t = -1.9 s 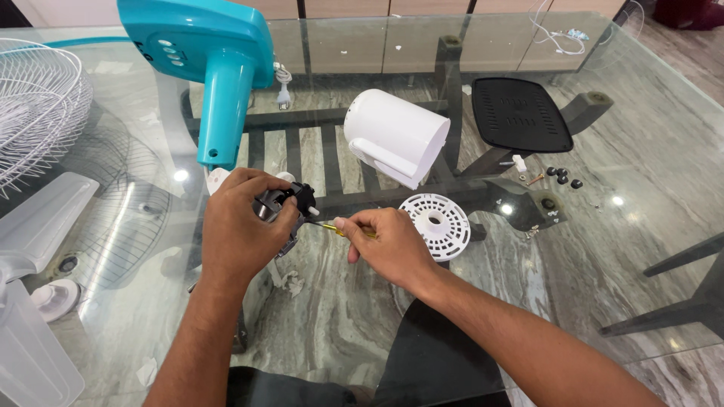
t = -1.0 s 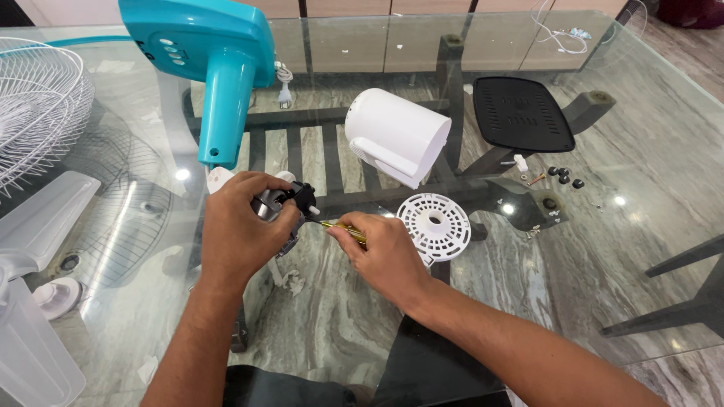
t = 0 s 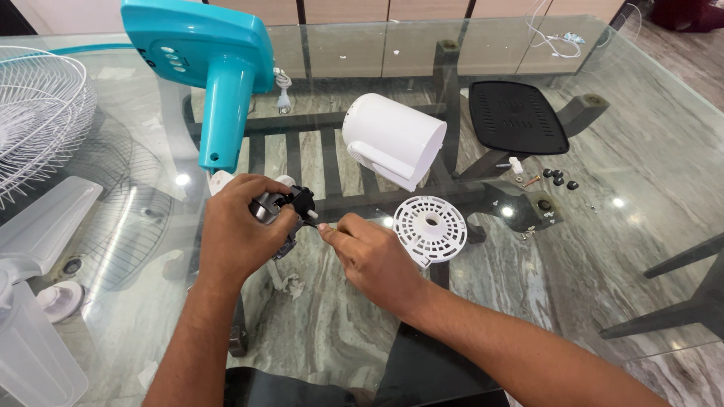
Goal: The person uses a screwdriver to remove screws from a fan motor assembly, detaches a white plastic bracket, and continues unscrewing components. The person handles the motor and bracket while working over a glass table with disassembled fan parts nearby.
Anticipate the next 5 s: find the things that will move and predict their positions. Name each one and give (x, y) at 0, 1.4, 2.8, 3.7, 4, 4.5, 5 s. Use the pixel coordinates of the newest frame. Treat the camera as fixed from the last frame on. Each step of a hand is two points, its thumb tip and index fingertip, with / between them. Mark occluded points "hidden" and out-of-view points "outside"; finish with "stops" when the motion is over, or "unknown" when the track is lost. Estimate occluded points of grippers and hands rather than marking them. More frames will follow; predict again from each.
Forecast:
yellow-handled screwdriver: (328, 230) (330, 233) (346, 228) (340, 233) stops
right hand: (332, 242)/(321, 228) (328, 236)/(334, 232) (335, 231)/(339, 230) (330, 237)/(328, 226) stops

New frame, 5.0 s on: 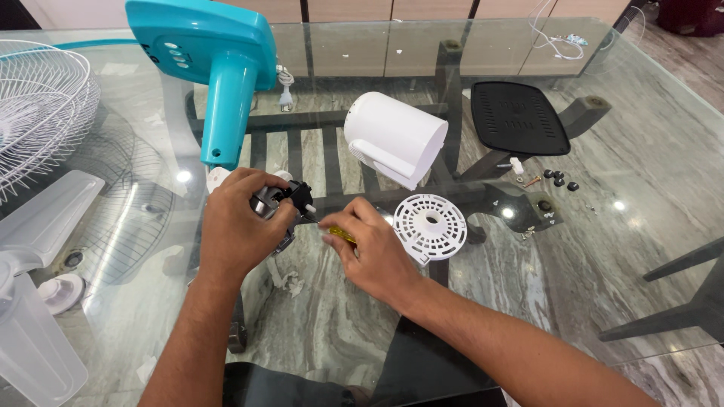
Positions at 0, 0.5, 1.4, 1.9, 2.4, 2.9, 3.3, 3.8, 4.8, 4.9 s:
yellow-handled screwdriver: (335, 231) (336, 231) (335, 233) (337, 231) (354, 210) (345, 222) (347, 218) (342, 218) (349, 235) (343, 226)
metal fan motor assembly: (275, 208) (276, 209) (275, 209) (275, 209) (277, 211) (289, 214) (292, 214) (290, 212) stops
small black gearbox cover plate: (304, 198) (305, 199) (306, 198) (305, 199) (308, 202) (324, 202) (328, 203) (325, 200) (318, 198) (318, 199)
left hand: (288, 202)/(283, 183) (290, 203)/(284, 185) (288, 205)/(284, 186) (288, 205)/(284, 184) (291, 205)/(287, 187) (308, 206)/(302, 189) (315, 206)/(307, 189) (313, 204)/(303, 190) (302, 201)/(294, 185) (302, 202)/(294, 186)
right hand: (323, 239)/(323, 224) (333, 237)/(323, 224) (332, 239)/(319, 223) (336, 239)/(322, 223) (330, 221)/(339, 220) (323, 231)/(340, 238) (328, 224)/(343, 237) (331, 229)/(338, 233) (346, 247)/(342, 244) (342, 239)/(342, 237)

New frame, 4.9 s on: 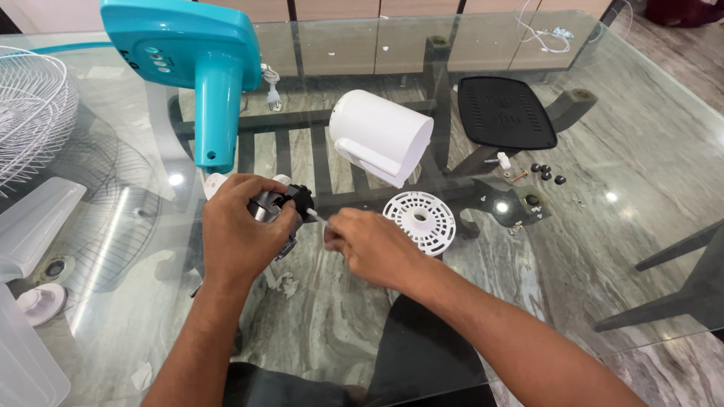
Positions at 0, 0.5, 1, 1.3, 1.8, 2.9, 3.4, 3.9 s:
yellow-handled screwdriver: (333, 227) (463, 136) (503, 172) (495, 177) (505, 168) (356, 218) (353, 210) (364, 210)
small black gearbox cover plate: (305, 201) (306, 202) (308, 202) (307, 202) (308, 202) (315, 214) (316, 217) (345, 230)
left hand: (289, 205)/(281, 189) (290, 206)/(282, 192) (294, 205)/(286, 190) (292, 205)/(285, 191) (293, 205)/(286, 191) (295, 221)/(293, 201) stops
right hand: (332, 241)/(331, 239) (437, 137)/(446, 130) (494, 193)/(494, 182) (492, 200)/(488, 189) (502, 186)/(494, 174) (323, 224)/(316, 196) (324, 215)/(325, 205) (347, 214)/(343, 208)

